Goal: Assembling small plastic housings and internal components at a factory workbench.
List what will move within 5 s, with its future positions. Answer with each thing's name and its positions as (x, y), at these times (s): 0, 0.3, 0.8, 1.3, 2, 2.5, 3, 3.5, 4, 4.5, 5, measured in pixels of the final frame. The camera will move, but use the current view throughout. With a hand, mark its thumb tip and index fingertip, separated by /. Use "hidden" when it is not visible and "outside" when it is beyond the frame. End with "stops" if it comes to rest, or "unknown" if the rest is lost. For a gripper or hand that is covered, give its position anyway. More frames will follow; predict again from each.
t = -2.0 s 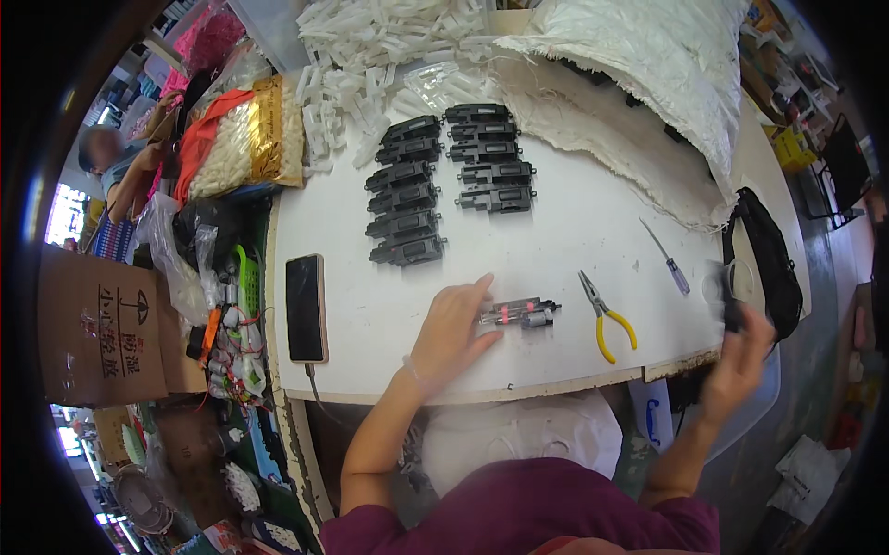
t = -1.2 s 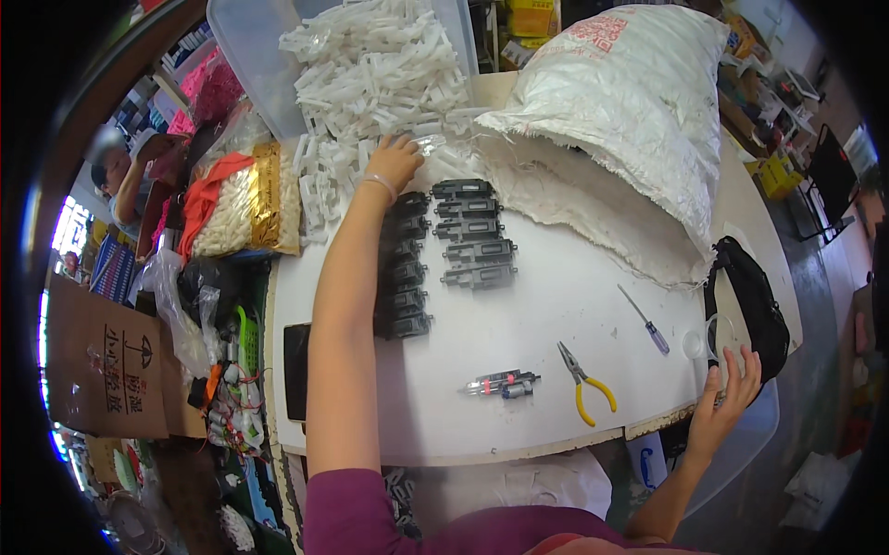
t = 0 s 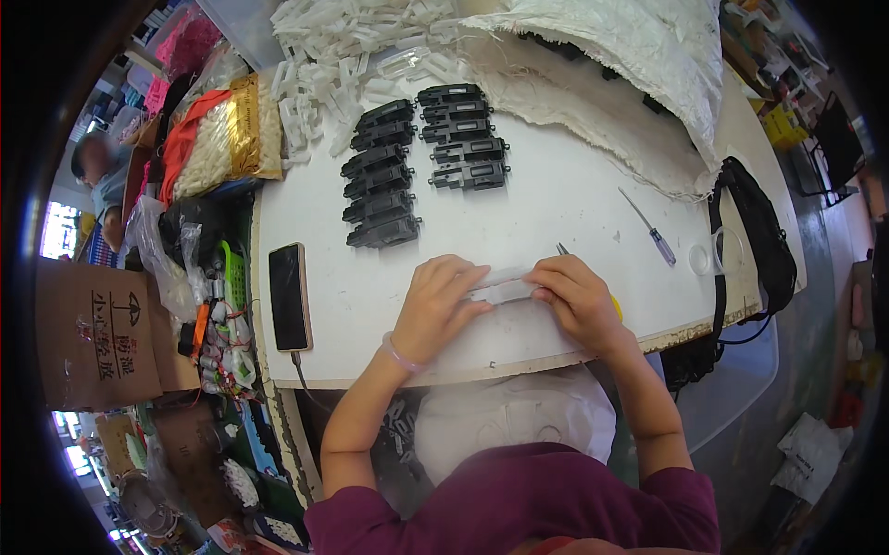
gearbox with red gears and motor: (500, 291) (502, 295) (505, 296) (476, 346) (399, 453) hidden hidden hidden hidden hidden hidden
translucent white plastic cover: (500, 286) (502, 289) (505, 290) (474, 334) hidden hidden hidden hidden hidden hidden hidden
black plastic cover: (469, 176) (469, 176) (469, 176) (469, 176) (468, 177) (499, 271) (601, 241) hidden hidden hidden hidden
translucent white plastic cover: hidden hidden hidden hidden hidden hidden hidden hidden (343, 125) (501, 294) (503, 276)
left hand: (483, 308)/(484, 269) (484, 311)/(486, 274) (481, 308)/(489, 273) (451, 363)/(448, 331) (397, 467)/(396, 448) (470, 306)/(471, 243) (469, 298)/(461, 229) (361, 122)/(355, 100) (317, 104)/(334, 97) (490, 269)/(509, 244) (475, 289)/(478, 259)
right hand: (539, 293)/(532, 277) (538, 299)/(526, 284) (541, 301)/(522, 282) (503, 360)/(499, 312) (501, 187)/(492, 161) (536, 290)/(524, 267) (643, 281)/(644, 251) (813, 357)/(826, 352) (750, 302)/(759, 283) (536, 297)/(524, 271) (535, 292)/(527, 268)

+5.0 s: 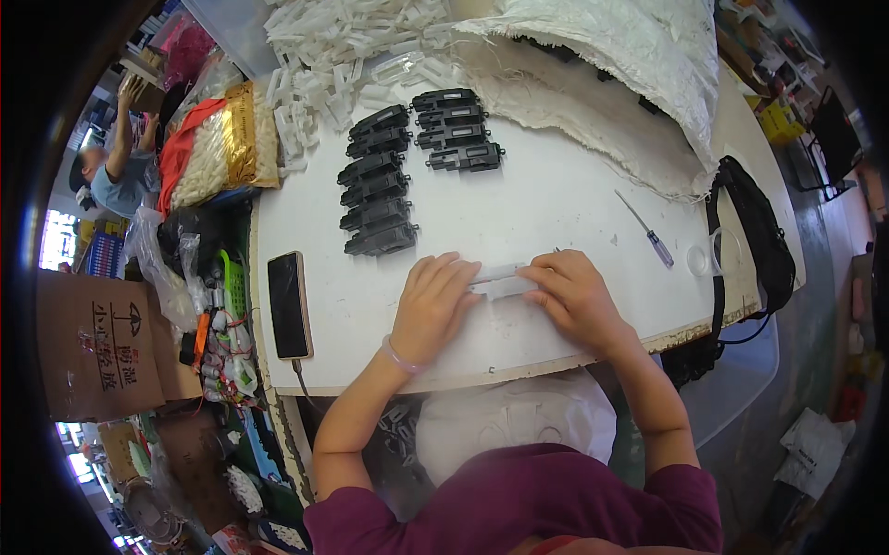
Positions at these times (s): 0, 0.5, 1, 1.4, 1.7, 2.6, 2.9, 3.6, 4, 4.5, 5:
gearbox with red gears and motor: (500, 287) (511, 297) (493, 342) (378, 475) hidden hidden hidden hidden hidden hidden hidden
translucent white plastic cover: (500, 282) (508, 286) (489, 332) (376, 467) hidden hidden hidden hidden hidden hidden hidden
black plastic cover: (465, 158) (465, 158) (465, 158) (465, 158) (471, 162) (691, 248) hidden hidden hidden hidden hidden
translucent white plastic cover: hidden hidden hidden hidden hidden hidden hidden (376, 157) (501, 332) (496, 272) (502, 276)
left hand: (473, 294)/(476, 265) (475, 301)/(489, 274) (465, 360)/(464, 329) (369, 481)/(366, 463) (421, 459)/(429, 429) (468, 303)/(465, 239) (383, 215)/(380, 177) (363, 173)/(371, 160) (479, 330)/(492, 295) (459, 281)/(470, 261) (462, 289)/(479, 272)
right hand: (532, 297)/(525, 274) (535, 302)/(522, 281) (512, 329)/(504, 313) (505, 222)/(500, 201) (499, 172)/(496, 149) (711, 292)/(723, 264) (822, 376)/(836, 372) (676, 283)/(678, 262) (525, 341)/(521, 320) (533, 285)/(524, 262) (536, 293)/(524, 272)

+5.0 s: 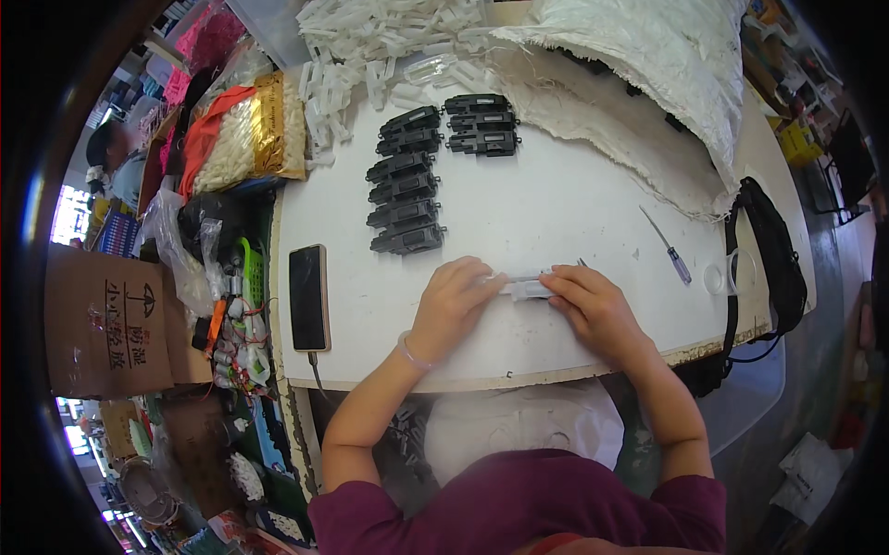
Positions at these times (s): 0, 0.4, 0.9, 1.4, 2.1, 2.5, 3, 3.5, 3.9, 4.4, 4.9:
gearbox with red gears and motor: (525, 290) (525, 292) (527, 292) (524, 295) (526, 291) (522, 292) (521, 292) (530, 288) (554, 291) (537, 280) (532, 287)
translucent white plastic cover: (525, 283) (525, 287) (527, 286) (524, 290) (528, 287) (522, 288) (521, 288) (531, 283) (552, 286) (539, 276) (531, 282)
left hand: (485, 293)/(502, 277) (484, 297)/(503, 280) (483, 296)/(501, 280) (486, 293)/(497, 280) (492, 303)/(512, 281) (490, 302)/(508, 278) (488, 298)/(508, 273) (510, 306)/(529, 275) (535, 306)/(547, 280) (515, 294)/(531, 275) (509, 297)/(522, 283)
right hand: (557, 302)/(547, 280) (557, 301)/(546, 281) (556, 301)/(550, 281) (556, 305)/(550, 287) (579, 282)/(574, 261) (550, 301)/(541, 285) (552, 301)/(539, 285) (547, 298)/(541, 277) (569, 302)/(561, 283) (559, 283)/(561, 243) (542, 311)/(541, 262)

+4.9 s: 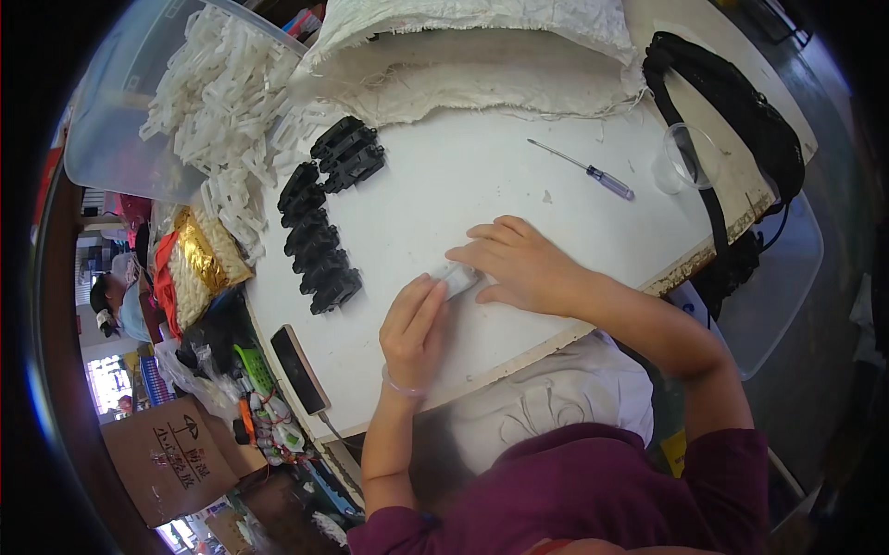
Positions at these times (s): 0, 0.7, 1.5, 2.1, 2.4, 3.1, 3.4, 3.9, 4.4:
left hand: (441, 302)/(441, 285) (437, 312)/(444, 290) (459, 316)/(449, 303) (458, 319)/(459, 289) (457, 311)/(460, 281) (453, 297)/(445, 279) (454, 298)/(442, 278) (465, 305)/(445, 265) (461, 315)/(440, 272)
right hand: (484, 298)/(452, 255) (485, 296)/(463, 249) (497, 306)/(472, 262) (492, 297)/(488, 263) (485, 301)/(481, 272) (486, 283)/(473, 263) (485, 281)/(470, 260) (484, 285)/(466, 269) (489, 295)/(467, 279)

